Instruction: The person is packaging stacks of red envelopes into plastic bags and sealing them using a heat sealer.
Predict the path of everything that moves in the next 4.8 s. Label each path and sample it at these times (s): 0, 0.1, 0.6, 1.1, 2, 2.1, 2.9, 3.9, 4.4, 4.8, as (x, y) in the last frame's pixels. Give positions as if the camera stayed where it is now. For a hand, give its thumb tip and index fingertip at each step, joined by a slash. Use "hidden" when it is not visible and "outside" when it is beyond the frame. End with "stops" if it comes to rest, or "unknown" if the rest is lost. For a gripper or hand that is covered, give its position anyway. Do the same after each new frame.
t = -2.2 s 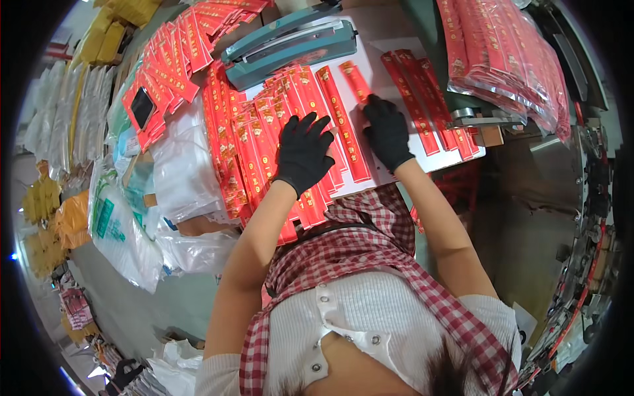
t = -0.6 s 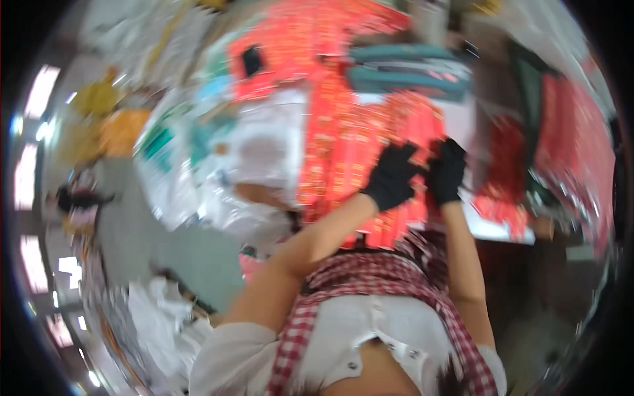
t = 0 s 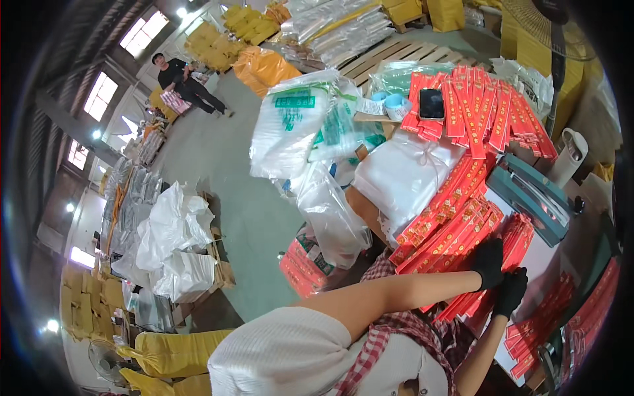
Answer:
left hand: (504, 271)/(498, 239) (504, 272)/(499, 239) (498, 282)/(506, 267) (493, 291)/(512, 271) (494, 288)/(518, 276) (492, 289)/(518, 276) (491, 295)/(517, 284) (489, 287)/(507, 269) (488, 286)/(507, 270) (490, 296)/(512, 275)
right hand: (509, 274)/(516, 272) (509, 276)/(516, 273) (507, 278)/(517, 278) (515, 280)/(519, 271) (511, 281)/(516, 273) (511, 280)/(517, 273) (512, 289)/(514, 283) (510, 293)/(522, 282) (502, 288)/(518, 272) (526, 296)/(535, 288)

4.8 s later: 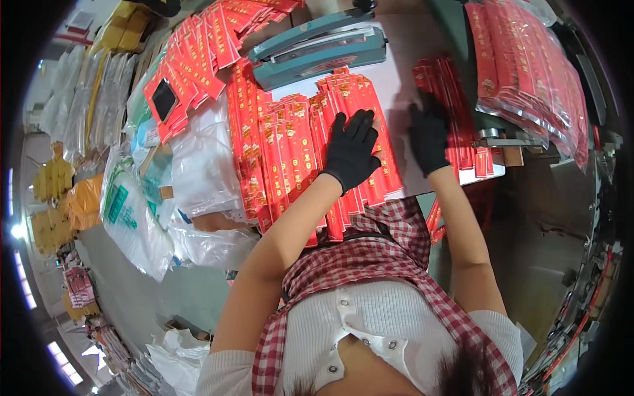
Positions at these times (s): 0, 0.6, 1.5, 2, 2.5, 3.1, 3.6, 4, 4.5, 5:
left hand: (378, 156)/(376, 121) (360, 149)/(358, 126) (360, 144)/(351, 112) (360, 147)/(362, 121) (360, 147)/(357, 118) (360, 151)/(354, 120) (362, 151)/(364, 123) (359, 152)/(360, 125) (361, 152)/(360, 125) (359, 153)/(354, 129)
right hand: (412, 117)/(412, 103) (411, 125)/(413, 104) (371, 140)/(379, 116) (384, 129)/(391, 118) (397, 133)/(403, 111) (372, 133)/(385, 114) (393, 121)/(402, 107) (382, 134)/(382, 111) (393, 133)/(392, 113) (380, 136)/(380, 115)

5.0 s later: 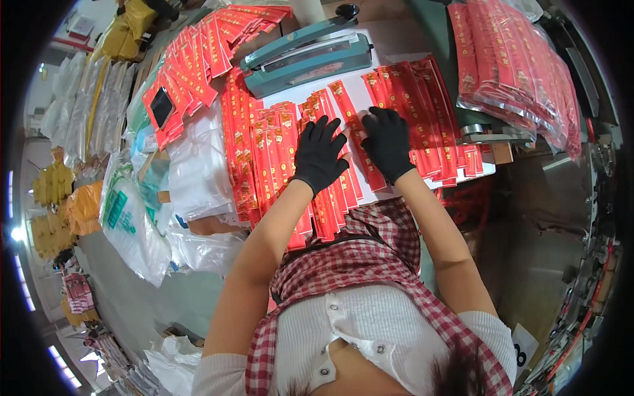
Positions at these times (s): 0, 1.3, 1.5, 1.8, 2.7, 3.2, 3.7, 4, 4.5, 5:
left hand: (348, 156)/(342, 133) (339, 159)/(339, 135) (339, 159)/(339, 136) (339, 159)/(339, 135) (340, 158)/(338, 135) (330, 154)/(322, 141) (329, 154)/(327, 135) (330, 155)/(328, 133) (322, 165)/(322, 140) (313, 168)/(307, 142)
right hand: (368, 139)/(367, 119) (371, 131)/(374, 116) (366, 134)/(374, 117) (372, 130)/(379, 114) (376, 131)/(372, 112) (342, 152)/(348, 140) (360, 158)/(356, 137) (388, 137)/(385, 117) (366, 151)/(366, 127) (364, 147)/(366, 133)

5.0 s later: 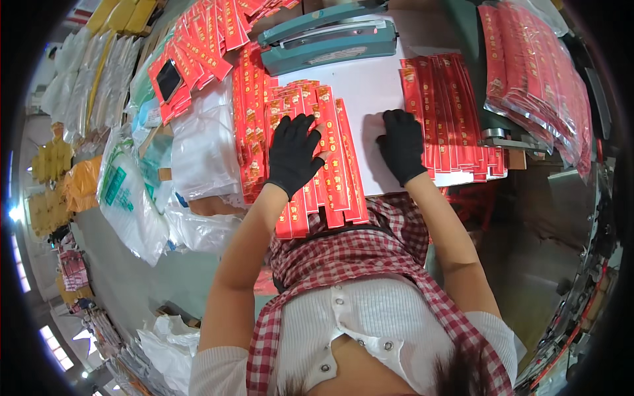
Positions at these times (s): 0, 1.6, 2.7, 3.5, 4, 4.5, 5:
left hand: (327, 152)/(323, 125) (335, 144)/(328, 120) (320, 142)/(320, 119) (323, 147)/(331, 122) (324, 141)/(324, 122) stops
right hand: (381, 136)/(384, 122) (390, 122)/(386, 116) (334, 138)/(350, 119) (362, 148)/(365, 122) (349, 134)/(352, 113) (341, 129)/(349, 110) (375, 123)/(373, 105)

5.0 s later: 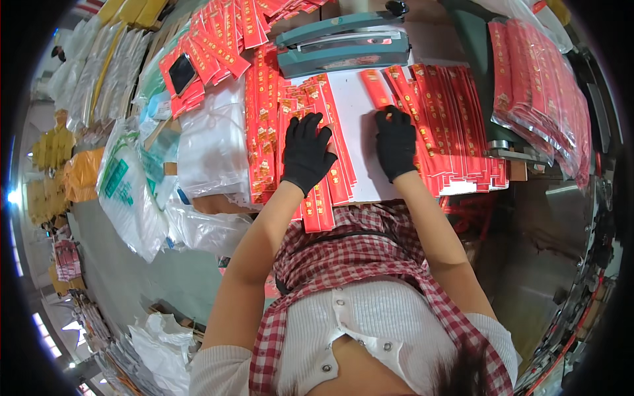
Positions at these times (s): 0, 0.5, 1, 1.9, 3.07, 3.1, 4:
bunch of long red envelopes: (442, 129) (442, 129) (442, 129) (442, 129) (432, 126) stops
left hand: (330, 146)/(330, 127) (323, 142)/(321, 123) (342, 142)/(341, 120) (327, 141)/(324, 119) (321, 146)/(318, 123) (321, 145)/(318, 123) (313, 145)/(312, 123)
right hand: (384, 131)/(383, 113) (328, 143)/(346, 129) (365, 130)/(375, 126) (338, 135)/(352, 120) (426, 127)/(430, 110) (427, 124)/(434, 107) (358, 135)/(360, 125)

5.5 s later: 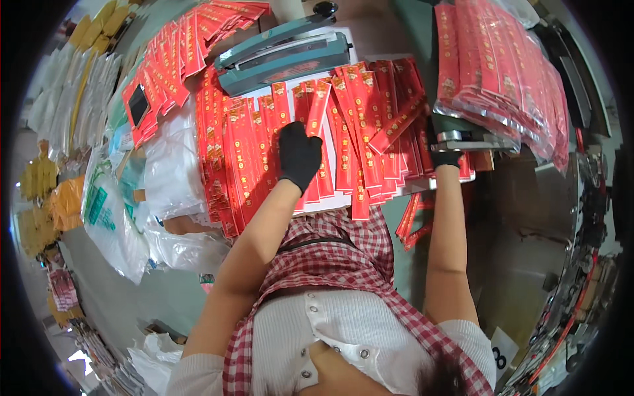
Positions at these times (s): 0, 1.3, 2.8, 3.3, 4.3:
bunch of long red envelopes: (369, 131) (335, 155) (341, 98) (273, 193) (215, 236)
left hand: (313, 138)/(300, 125) (334, 118)/(329, 121) (355, 127)/(313, 62) (284, 174)/(319, 130) (196, 189)/(179, 178)
right hand: (423, 110)/(429, 102) (331, 142)/(334, 134) (390, 43)/(336, 63) (282, 162)/(285, 59) (217, 181)/(222, 167)

